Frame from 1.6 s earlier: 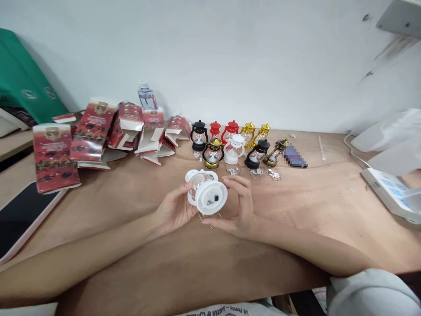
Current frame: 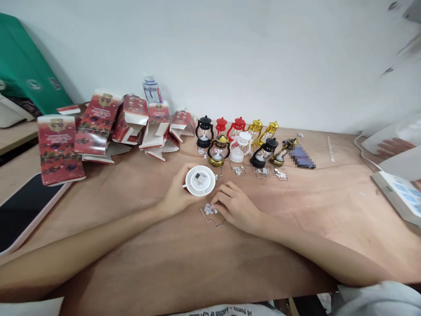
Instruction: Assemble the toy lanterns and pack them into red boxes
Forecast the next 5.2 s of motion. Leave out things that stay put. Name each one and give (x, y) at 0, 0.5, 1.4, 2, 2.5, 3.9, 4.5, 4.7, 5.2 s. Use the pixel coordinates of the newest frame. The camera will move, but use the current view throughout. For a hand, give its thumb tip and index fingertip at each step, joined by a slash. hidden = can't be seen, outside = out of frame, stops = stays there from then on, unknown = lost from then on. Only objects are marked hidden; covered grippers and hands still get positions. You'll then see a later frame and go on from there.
white toy lantern: (199, 182) (204, 188) (204, 180) (203, 179) (203, 179) (203, 182) (200, 177) (201, 178) (206, 190)
bent wire handle: (215, 221) (215, 221) (215, 221) (221, 222) (226, 222) stops
silver button battery: (214, 209) (215, 193) (208, 177) (206, 175) (207, 176) (207, 178) (204, 173) (205, 174) hidden
silver button battery: hidden hidden (216, 206) (216, 206) (218, 207) (205, 178) (202, 172) (203, 173) hidden
silver button battery: hidden hidden (219, 211) (219, 211) (219, 211) (219, 211) (219, 211) (219, 211) (213, 188)
left hand: (211, 192)/(204, 172) (213, 195)/(207, 177) (209, 190)/(203, 174) (207, 188)/(202, 172) (208, 188)/(202, 173) (209, 189)/(203, 174) (207, 186)/(200, 172) (207, 187)/(200, 172) (211, 195)/(208, 180)
right hand: (212, 205)/(213, 207) (219, 191)/(218, 195) (223, 176)/(222, 180) (222, 203)/(214, 209) (225, 204)/(221, 211) (221, 178)/(225, 182) (222, 211)/(221, 215) (222, 212)/(221, 213) (222, 190)/(217, 195)

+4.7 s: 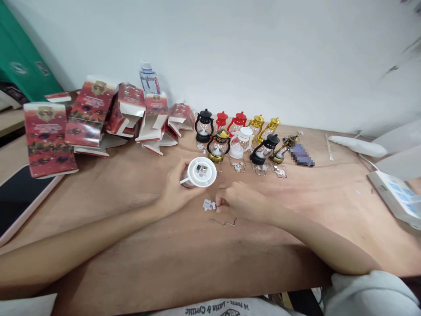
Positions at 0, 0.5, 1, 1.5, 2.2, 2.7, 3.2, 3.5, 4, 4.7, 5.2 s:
white toy lantern: (200, 174) (205, 186) (206, 186) (207, 191) (208, 200) (208, 195) (198, 173) (191, 161) (195, 162) (206, 177) (206, 177)
white battery cover: (207, 205) (207, 205) (207, 205) (207, 205) (207, 205) (207, 205) (207, 205) (207, 205) (202, 201) (223, 175) (217, 175)
silver button battery: (204, 169) hidden hidden hidden hidden hidden (204, 169) (195, 155) (198, 157) (210, 172) hidden
silver button battery: (203, 169) hidden hidden hidden hidden hidden (202, 168) (194, 155) (197, 157) (208, 172) hidden
silver button battery: (218, 207) (213, 184) (212, 186) (215, 190) (217, 201) (208, 182) (200, 167) (192, 155) (195, 157) (207, 172) hidden
left hand: (206, 182)/(199, 167) (211, 191)/(207, 176) (211, 191)/(207, 175) (213, 195)/(209, 178) (214, 202)/(210, 185) (213, 199)/(208, 183) (209, 186)/(201, 169) (203, 173)/(199, 164) (202, 175)/(195, 158) (207, 186)/(204, 166) (207, 185)/(203, 166)
right hand: (221, 208)/(220, 209) (222, 186)/(217, 191) (221, 189)/(216, 193) (217, 192)/(218, 195) (214, 205)/(215, 189) (209, 203)/(213, 190) (214, 182)/(209, 170) (208, 202)/(208, 196) (204, 208)/(205, 209) (224, 171)/(230, 172) (221, 179)/(218, 175)

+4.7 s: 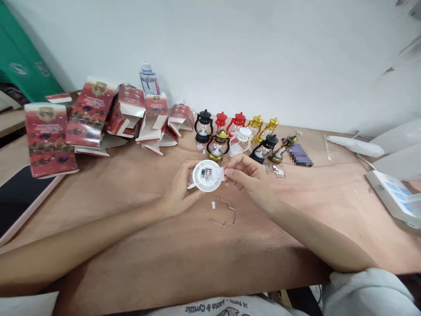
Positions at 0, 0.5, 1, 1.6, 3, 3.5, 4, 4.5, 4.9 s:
white toy lantern: (205, 176) (205, 177) (205, 180) (205, 182) stops
white battery cover: (222, 175) (217, 174) (212, 180) (212, 183) stops
right hand: (224, 170)/(230, 171) (221, 179)/(218, 174) (226, 183)/(220, 189) (217, 192)/(218, 201) (218, 194)/(219, 200) (219, 193)/(218, 199) (221, 193)/(220, 201) (222, 194)/(217, 197) (218, 198)/(214, 196)

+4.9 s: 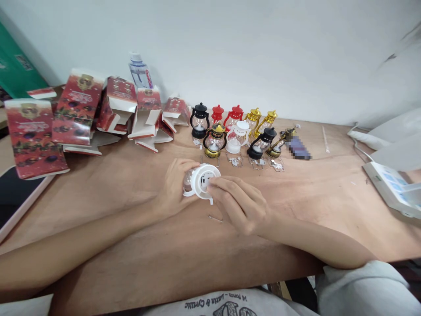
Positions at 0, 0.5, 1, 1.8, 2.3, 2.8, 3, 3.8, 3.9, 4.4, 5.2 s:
white toy lantern: (203, 182) (203, 182) (204, 185) (206, 187) (202, 177) (204, 170) (205, 167) (201, 161) (201, 161) (201, 168) (204, 175)
left hand: (206, 187)/(201, 168) (206, 189)/(202, 168) (207, 191)/(205, 170) (210, 195)/(205, 177) (204, 187)/(197, 168) (204, 183)/(192, 162) (205, 180)/(196, 163) (199, 174)/(187, 157) (198, 174)/(185, 157) (202, 180)/(193, 157) (205, 184)/(195, 161)
right hand: (215, 194)/(210, 192) (215, 197)/(210, 191) (211, 189)/(214, 177) (208, 188)/(212, 179) (201, 202)/(208, 170) (212, 182)/(222, 166) (211, 180)/(223, 160) (218, 169)/(227, 157) (217, 169)/(225, 154) (212, 184)/(221, 172) (220, 178)/(223, 173)

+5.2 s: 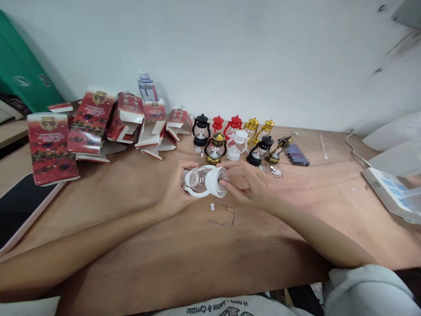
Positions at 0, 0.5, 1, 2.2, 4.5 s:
right hand: (221, 183)/(223, 179) (211, 197)/(214, 179) (213, 194)/(217, 181) (258, 154)/(250, 165) (215, 212)/(215, 219)

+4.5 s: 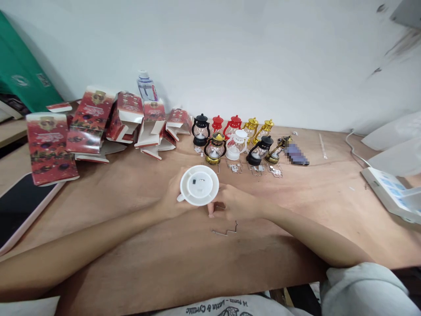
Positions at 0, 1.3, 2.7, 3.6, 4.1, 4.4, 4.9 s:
white toy lantern: (199, 186) (209, 181) (207, 190) (207, 189) (207, 188) stops
white battery cover: (201, 183) (217, 178) (214, 188) (216, 187) stops
small white plastic tab: (212, 208) (219, 172) (216, 183) (216, 185) (216, 181) (217, 180) (217, 178)
right hand: (214, 212)/(214, 219) (227, 173)/(220, 178) (225, 186)/(220, 188) (224, 186)/(221, 186) (230, 184)/(217, 187) (224, 183)/(217, 187) (224, 182)/(220, 182)

